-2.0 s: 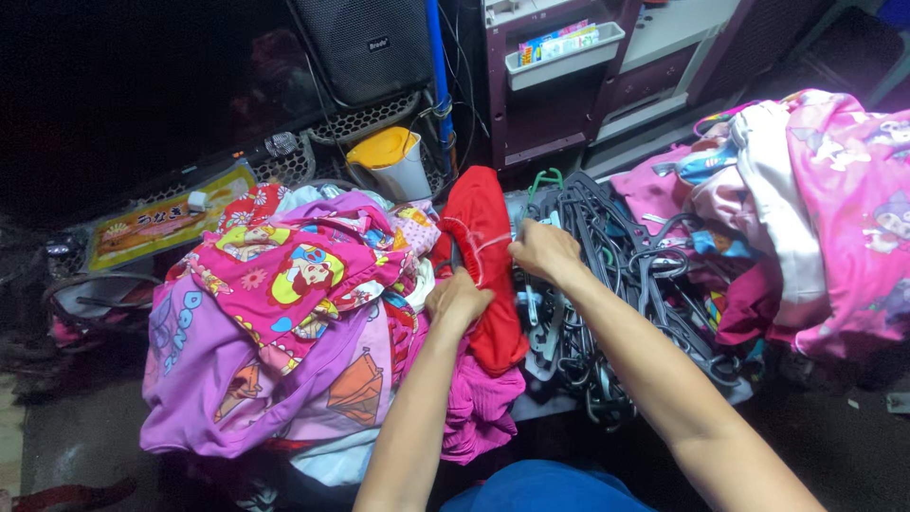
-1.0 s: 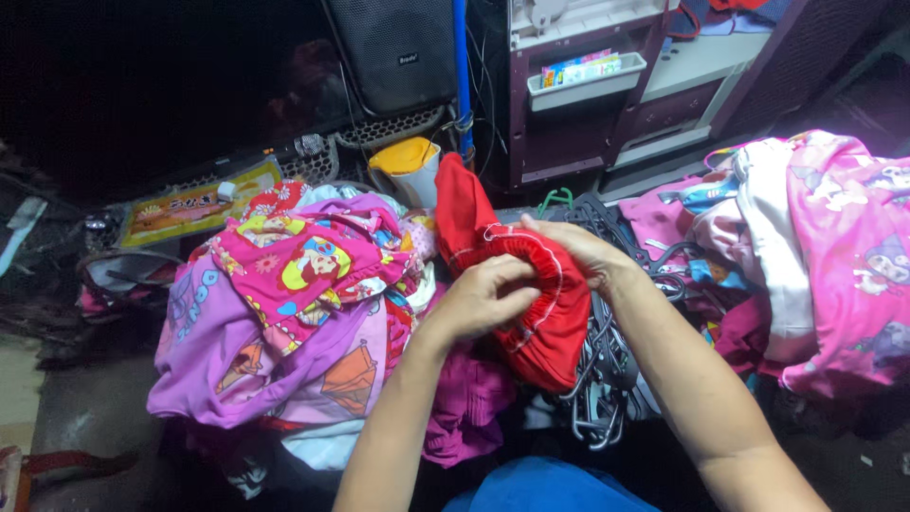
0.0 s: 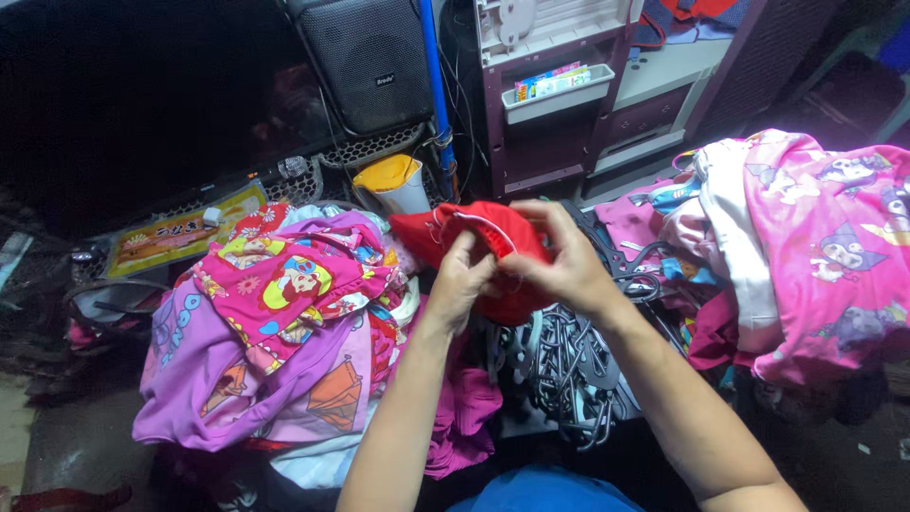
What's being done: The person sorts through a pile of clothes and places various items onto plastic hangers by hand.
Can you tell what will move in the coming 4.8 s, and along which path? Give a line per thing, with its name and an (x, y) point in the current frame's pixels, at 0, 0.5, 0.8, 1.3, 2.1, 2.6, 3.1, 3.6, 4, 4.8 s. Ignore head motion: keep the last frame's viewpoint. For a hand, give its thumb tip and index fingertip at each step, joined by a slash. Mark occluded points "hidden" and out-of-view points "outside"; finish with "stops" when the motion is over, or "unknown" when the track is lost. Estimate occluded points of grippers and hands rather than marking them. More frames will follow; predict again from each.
red shorts with dark trim: (491, 256) (516, 250) (502, 279) (492, 276) (497, 273) (499, 261) (424, 240) (544, 185) (583, 153) (208, 300)
dark gray plastic hanger: hidden (478, 221) (497, 179) (538, 237) (576, 205) (601, 332) hidden hidden hidden hidden
left hand: (498, 252)/(499, 231) (472, 227)/(486, 227) (482, 203)/(496, 189) (464, 277)/(475, 237) (534, 316)/(517, 238) (473, 238)/(471, 244) (370, 217)/(400, 200) (449, 188)/(446, 163) (475, 167)/(460, 139) (157, 320)/(98, 304)
right hand: (516, 241)/(515, 208) (571, 196)/(562, 204) (496, 266)/(503, 212) (587, 119)/(548, 140) (578, 187)/(573, 182) (596, 279)/(601, 285) (532, 310)/(553, 263) (606, 183)/(613, 155) (679, 118)/(659, 96) (252, 332)/(234, 279)

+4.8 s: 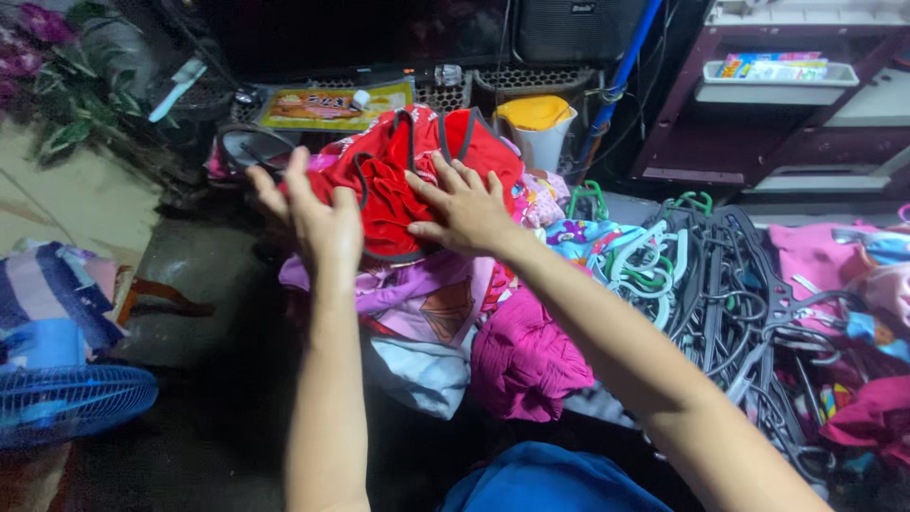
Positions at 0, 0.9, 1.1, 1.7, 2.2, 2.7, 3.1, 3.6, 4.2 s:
red shorts with dark trim: (398, 182) (489, 189) stops
magenta ribbed garment: (526, 356) (553, 284) (573, 259) (542, 305) (578, 294) (574, 301) (579, 291) (593, 319) (558, 305)
light blue plastic hanger: hidden hidden (615, 186) (602, 241) (645, 200) (656, 209) (759, 148) (749, 137) (787, 190)
left hand: (340, 187)/(303, 154) (543, 194)/(561, 219) (568, 215)/(581, 194) (594, 167)/(620, 171) (613, 212)/(604, 192) (624, 217)/(627, 201) (562, 243)/(546, 230) (705, 259)/(691, 214) (713, 259)/(706, 234)
right hand: (410, 227)/(409, 173) (630, 171)/(602, 175) (662, 126)/(619, 141) (625, 227)/(630, 192) (677, 188)/(689, 168) (649, 213)/(650, 199) (830, 123)/(814, 121) (794, 150)/(773, 150) (801, 197)/(779, 197)

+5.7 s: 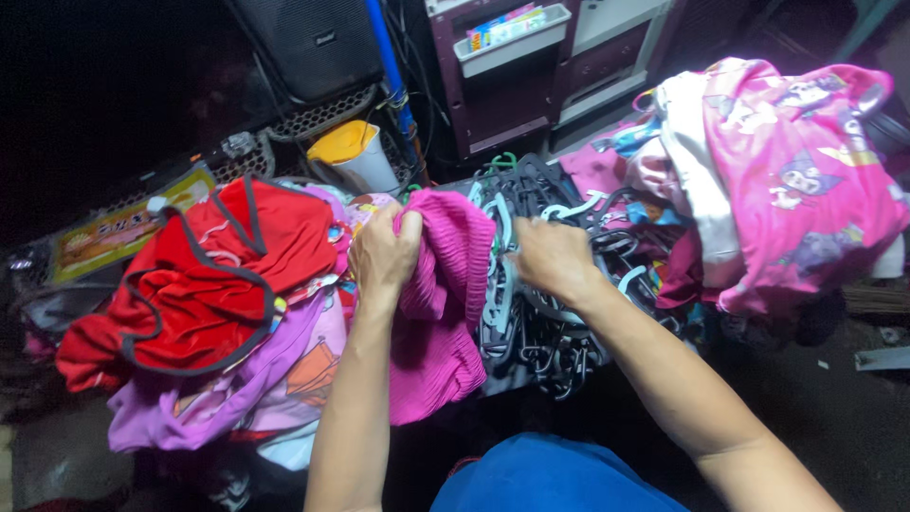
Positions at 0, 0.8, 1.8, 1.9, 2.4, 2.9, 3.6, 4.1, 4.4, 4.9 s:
magenta ribbed garment: (438, 299) (173, 223) (196, 316) stops
light blue plastic hanger: (555, 228) (516, 226) stops
light blue plastic hanger: hidden hidden hidden hidden (419, 267) (441, 253) (435, 251) (416, 262) (425, 247) (398, 233)
small blue cartoon-print garment: hidden (333, 335) (333, 335) (336, 259) (373, 248) (379, 238) (402, 222) (385, 244) (373, 259) (351, 286)
left hand: (412, 213)/(409, 216) (108, 277)/outside (403, 287)/(386, 256) (425, 294)/(412, 262) (401, 278)/(395, 270) (435, 255)/(429, 238) (441, 246)/(433, 239) (416, 250)/(402, 212) (419, 244)/(399, 215) (387, 230)/(374, 220)
right hand: (515, 261)/(526, 241) (158, 124)/(101, 154) (442, 229)/(440, 212) (446, 231)/(447, 221) (432, 224)/(427, 219) (438, 216)/(423, 203) (456, 207)/(444, 210) (429, 208)/(425, 216) (425, 215)/(428, 217) (438, 175)/(433, 188)

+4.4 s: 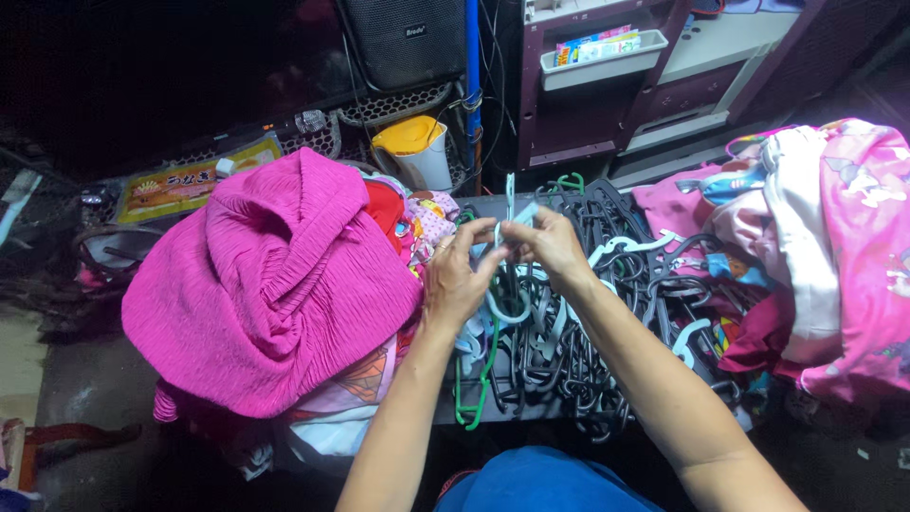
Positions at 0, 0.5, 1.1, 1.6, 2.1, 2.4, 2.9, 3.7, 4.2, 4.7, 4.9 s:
light blue plastic hanger: (505, 256) (483, 238) (429, 218) (406, 216) (418, 217) (437, 231) (382, 247) (469, 353) (435, 348) (433, 353) (428, 353)
small blue cartoon-print garment: (501, 273) (484, 296) (482, 269) (475, 270) (503, 269) (492, 281) (484, 277) (502, 284) (500, 287) (486, 293) (487, 287)
left hand: (503, 253)/(490, 220) (477, 234)/(464, 220) (427, 207)/(439, 220) (410, 196)/(413, 204) (414, 204)/(425, 215) (438, 223)/(449, 227) (405, 230)/(415, 232) (482, 244)/(477, 238) (472, 243)/(467, 255) (452, 233)/(451, 268) (446, 230)/(447, 262)
right hand: (507, 222)/(508, 225) (534, 186)/(523, 198) (500, 248)/(506, 226) (517, 329)/(497, 331) (522, 216)/(525, 202) (521, 185)/(517, 182) (495, 218)/(484, 220) (511, 241)/(507, 232) (509, 243)/(510, 240) (513, 277)/(481, 281) (528, 259)/(506, 255)

